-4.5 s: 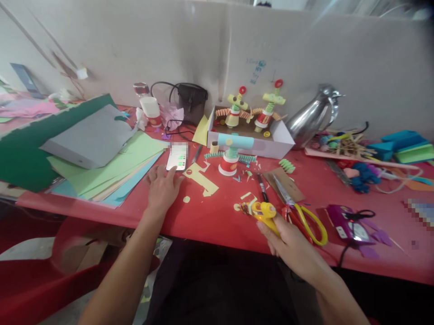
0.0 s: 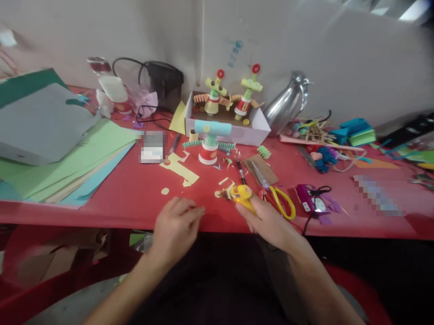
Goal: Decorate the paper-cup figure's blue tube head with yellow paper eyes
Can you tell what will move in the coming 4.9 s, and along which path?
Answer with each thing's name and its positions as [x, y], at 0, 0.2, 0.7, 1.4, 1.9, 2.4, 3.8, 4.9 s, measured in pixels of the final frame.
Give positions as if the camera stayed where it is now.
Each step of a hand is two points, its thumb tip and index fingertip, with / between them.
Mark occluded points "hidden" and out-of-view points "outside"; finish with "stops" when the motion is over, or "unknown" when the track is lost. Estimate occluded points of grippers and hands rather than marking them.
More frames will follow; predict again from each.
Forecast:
left hand: [205, 211]/[206, 207] [211, 206]/[212, 198] [212, 206]/[215, 195] [211, 206]/[216, 195] [212, 206]/[216, 195] [212, 206]/[216, 195] [212, 206]/[216, 195] [202, 203]/[202, 207]

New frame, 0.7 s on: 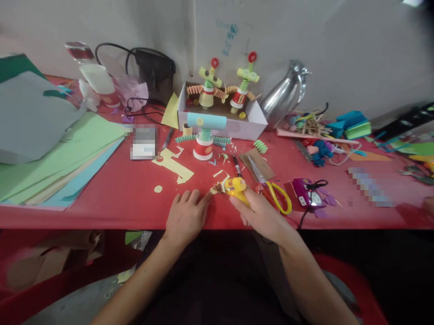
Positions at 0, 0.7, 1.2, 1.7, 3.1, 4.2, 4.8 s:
left hand: [207, 203]/[210, 192] [206, 204]/[210, 192] [206, 204]/[211, 192] [207, 204]/[211, 192] [207, 204]/[211, 193] [196, 201]/[196, 206] [173, 189]/[171, 184]

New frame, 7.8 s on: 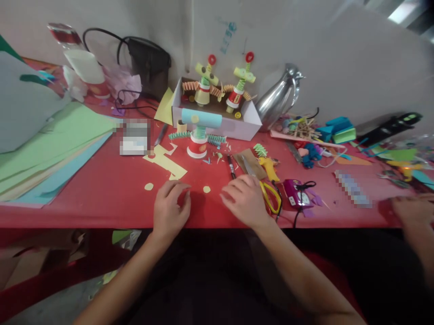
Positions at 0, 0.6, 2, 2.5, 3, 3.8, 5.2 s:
small yellow paper circle: [206, 190] [206, 190] [209, 136] [207, 124] stops
left hand: [187, 192]/[190, 188] [189, 192]/[194, 188] [164, 136]/[162, 123] [174, 110]/[169, 102] [187, 117]/[179, 98] [187, 118]/[180, 102] [187, 117]/[182, 105]
right hand: [225, 190]/[225, 190] [212, 188]/[213, 190] [216, 139]/[214, 141] [212, 126]/[210, 128] [212, 126]/[210, 128] [211, 127]/[210, 127] [207, 124]/[203, 123]

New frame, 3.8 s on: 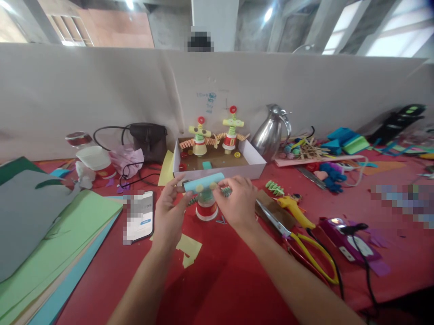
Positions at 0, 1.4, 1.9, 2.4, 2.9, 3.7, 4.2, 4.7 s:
small yellow paper circle: [214, 186] [212, 187] [215, 187] [213, 189] [214, 190] [215, 189] [224, 184] [226, 189]
left hand: [194, 191]/[184, 174] [194, 191]/[186, 177] [193, 192]/[186, 179] [191, 196]/[186, 182] [190, 195]/[186, 182] [165, 191]/[163, 181] [140, 205]/[142, 199] [122, 200]/[123, 197]
right hand: [220, 188]/[219, 189] [216, 189]/[211, 187] [214, 187]/[218, 175] [211, 190]/[219, 175] [212, 191]/[218, 177] [213, 191]/[218, 178] [221, 186]/[224, 177] [234, 182]/[235, 178]

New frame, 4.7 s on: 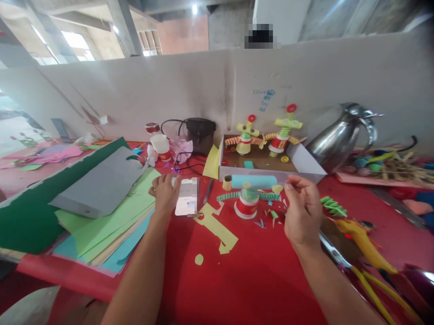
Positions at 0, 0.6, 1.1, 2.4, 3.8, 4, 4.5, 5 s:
small yellow paper circle: [277, 189] [288, 205] [258, 223] hidden [255, 238] [256, 238] [258, 232] [264, 246]
left hand: [177, 178]/[177, 176] [172, 182]/[173, 182] [173, 193]/[175, 194] [255, 241]/[256, 238] [189, 223]/[186, 211] stops
right hand: [290, 184]/[289, 179] [292, 197]/[288, 195] [261, 227]/[260, 221] [255, 237]/[254, 236] [254, 240]/[252, 233] [257, 240]/[255, 239] [264, 238]/[263, 233] [273, 252]/[269, 252]

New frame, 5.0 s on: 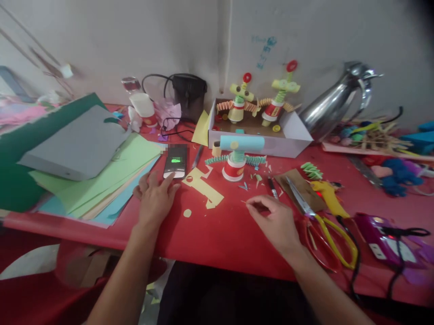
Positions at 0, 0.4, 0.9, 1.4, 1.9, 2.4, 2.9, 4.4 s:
yellow hot glue gun: [327, 193] [327, 193] [327, 193] [325, 191] [335, 186] [341, 199] [289, 213] [281, 213]
left hand: [176, 184]/[174, 174] [177, 183]/[173, 173] [179, 181]/[175, 170] [186, 202]/[186, 202] [222, 231]/[231, 231] [232, 230]/[233, 227] [244, 226]/[243, 209] [246, 226]/[245, 209]
right hand: [250, 204]/[248, 205] [255, 213]/[246, 211] [268, 214]/[260, 212] [324, 197]/[330, 187] [331, 193]/[338, 181] [323, 214]/[321, 207] [282, 222]/[284, 235] [274, 221]/[282, 236]

